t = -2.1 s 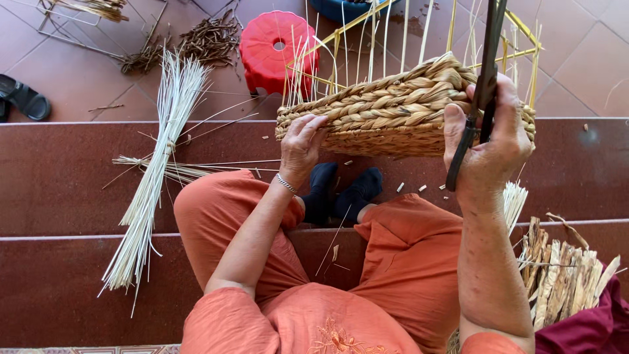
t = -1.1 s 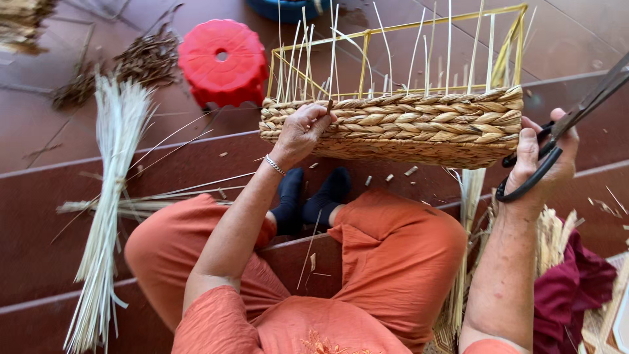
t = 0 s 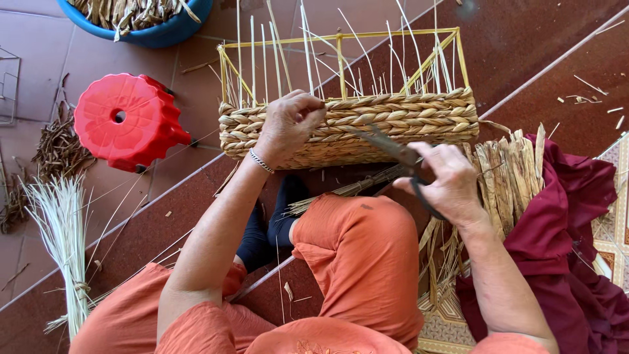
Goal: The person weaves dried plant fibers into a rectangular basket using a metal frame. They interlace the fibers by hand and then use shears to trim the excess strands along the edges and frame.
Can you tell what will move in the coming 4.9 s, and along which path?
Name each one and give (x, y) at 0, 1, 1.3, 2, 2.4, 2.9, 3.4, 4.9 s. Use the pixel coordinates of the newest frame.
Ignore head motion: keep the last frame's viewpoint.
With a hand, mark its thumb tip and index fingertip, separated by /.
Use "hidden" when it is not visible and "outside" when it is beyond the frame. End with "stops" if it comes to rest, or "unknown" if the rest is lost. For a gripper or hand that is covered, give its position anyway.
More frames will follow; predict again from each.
woven basket on yellow metal frame: (346, 118) (347, 115) (351, 112) (216, 130) (167, 163) (165, 208) (136, 235) (145, 231)
black-handled metal shears: (408, 159) (492, 132) (506, 105) (334, 115) (336, 92) (278, 117) (257, 188) (154, 277)
left hand: (321, 111)/(322, 108) (214, 122)/(213, 101) (234, 125)/(222, 112) (205, 190)/(156, 163) (136, 226)/(47, 223) (130, 284)/(60, 298) (68, 307)/(39, 303) (75, 271)/(63, 259)
right hand: (397, 184)/(416, 148) (473, 124)/(485, 120) (499, 109)/(493, 106) (328, 179)/(321, 100) (317, 130)/(321, 83) (272, 152)/(280, 109) (262, 221)/(236, 165) (196, 277)/(144, 273)

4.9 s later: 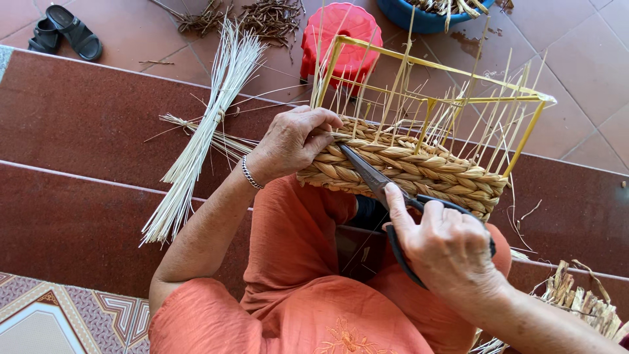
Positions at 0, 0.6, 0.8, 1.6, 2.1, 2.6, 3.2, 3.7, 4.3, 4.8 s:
woven basket on yellow metal frame: (408, 157) (397, 171) (393, 173) (387, 171) (391, 178) (352, 149) (336, 143) (308, 140) (376, 128) (384, 150)
black-handled metal shears: (385, 189) (558, 262) (542, 268) (534, 257) (559, 255) (539, 215) (473, 186) (408, 160) (522, 160) (506, 181)
left hand: (331, 136)/(337, 123) (318, 148)/(320, 144) (315, 150)/(317, 144) (424, 235)/(436, 231) (371, 227)/(360, 171) (306, 175)/(289, 114) (278, 158)/(261, 103) (241, 149)/(224, 104) (237, 122)/(245, 113) (263, 132)/(269, 122)
right hand: (411, 215)/(391, 182) (534, 280)/(571, 240) (522, 284)/(552, 250) (511, 283)/(552, 253) (547, 265)/(555, 239) (545, 230)/(521, 209) (472, 184)/(467, 176) (414, 149)/(407, 147) (517, 160)/(518, 154) (494, 189)/(505, 180)

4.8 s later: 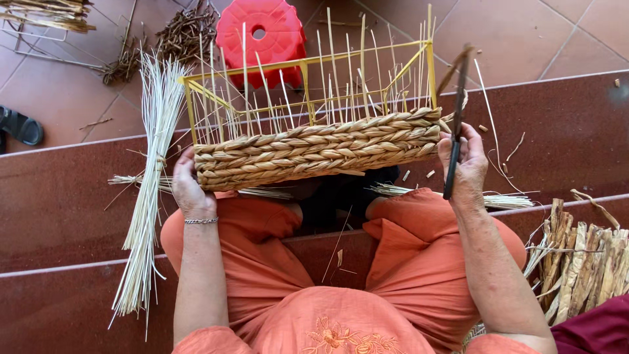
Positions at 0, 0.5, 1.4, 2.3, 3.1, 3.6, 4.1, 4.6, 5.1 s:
woven basket on yellow metal frame: (316, 136) (316, 138) (318, 129) (312, 124) (320, 142) (345, 151) (376, 247) (359, 226) (350, 213)
black-handled metal shears: (457, 126) (454, 130) (381, 176) (444, 149) (464, 129) (550, 153) (592, 309) (519, 300) (593, 335)
left hand: (190, 159)/(193, 145) (333, 166)/(343, 156) (334, 157)/(332, 152) (286, 140)/(276, 115) (205, 144)/(209, 147) (205, 161)/(196, 139) (231, 247)/(220, 214) (235, 262)/(223, 233) (239, 269)/(236, 266)
right hand: (444, 140)/(459, 124) (438, 146)/(456, 124) (387, 195)/(392, 164) (426, 162)/(446, 142) (463, 139)/(462, 126) (556, 174)/(538, 145) (600, 346)/(566, 295) (528, 321)/(503, 283) outside/(572, 316)

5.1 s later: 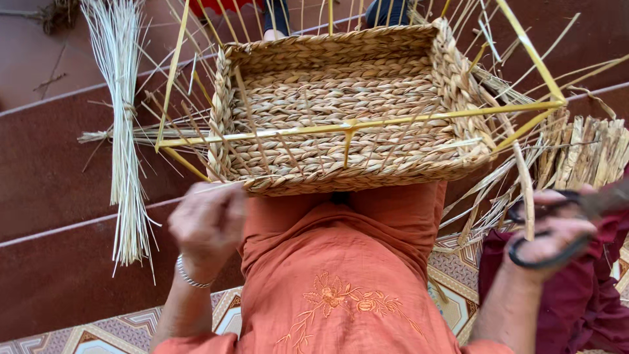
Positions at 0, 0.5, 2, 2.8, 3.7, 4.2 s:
woven basket on yellow metal frame: (346, 113) (332, 108) (320, 98) (318, 96) (315, 97) (311, 97)
black-handled metal shears: (588, 206) (426, 229) (414, 215) (418, 215) stops
left hand: (237, 186)/(233, 184) (228, 166)/(233, 165) (298, 157)/(283, 153) (303, 159)/(286, 155) stops
right hand: (583, 233)/(568, 195) (426, 269)/(434, 216) (409, 250)/(426, 203) (413, 251)/(432, 201) (418, 251)/(432, 198) (421, 248)/(432, 196)

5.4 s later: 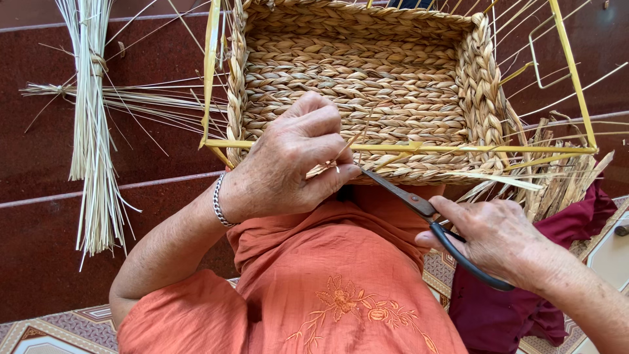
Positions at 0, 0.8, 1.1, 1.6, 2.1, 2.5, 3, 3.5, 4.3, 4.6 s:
woven basket on yellow metal frame: (362, 96) (347, 97) (348, 89) (350, 86) (354, 86) (349, 86) (356, 87) (360, 88) (382, 107) (386, 117)
black-handled metal shears: (423, 206) (362, 205) (358, 201) (357, 195) (357, 192) (350, 182) (345, 182) (347, 191) outside outside
left hand: (354, 174)/(339, 167) (337, 119)/(323, 84) (282, 145)/(276, 142) (290, 142)/(275, 119) (281, 147)/(279, 142) (276, 156)/(270, 149) (277, 163)/(275, 158) (276, 164)/(272, 155) (389, 147)/(384, 129) (383, 130)/(368, 149)
right hand: (420, 239)/(437, 205) (365, 237)/(366, 195) (362, 235)/(365, 197) (356, 232)/(374, 178) (359, 228)/(371, 180) (354, 220)/(363, 171) (351, 215)/(367, 183) (351, 220)/(366, 190) (596, 247)/(616, 198) outside

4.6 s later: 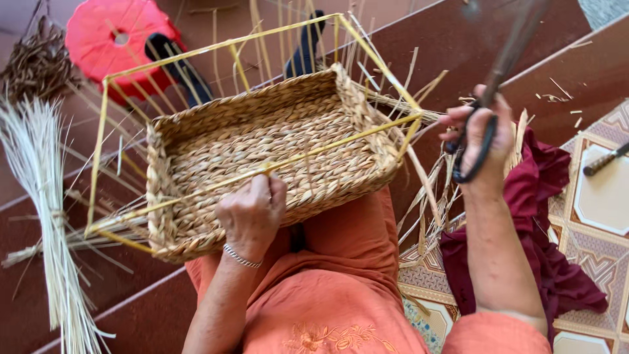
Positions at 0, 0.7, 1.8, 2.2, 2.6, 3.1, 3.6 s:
woven basket on yellow metal frame: (270, 159) (271, 151) (253, 92) (255, 97) (249, 82) (255, 65) (251, 64)
black-handled metal shears: (486, 103) (433, 115) (407, 121) (411, 135) (406, 126) (403, 119) (358, 77)
left hand: (274, 170)/(270, 189) (72, 198)/(91, 189) (145, 184)/(147, 180) (150, 207)/(157, 199) (202, 152)/(188, 134) (297, 175)/(294, 157) (302, 181)/(297, 167)
right hand: (483, 113)/(479, 90) (417, 135)/(418, 112) (391, 137)/(401, 111) (390, 151)/(408, 128) (386, 143)/(402, 111) (384, 138)/(399, 107) (348, 97)/(351, 78)

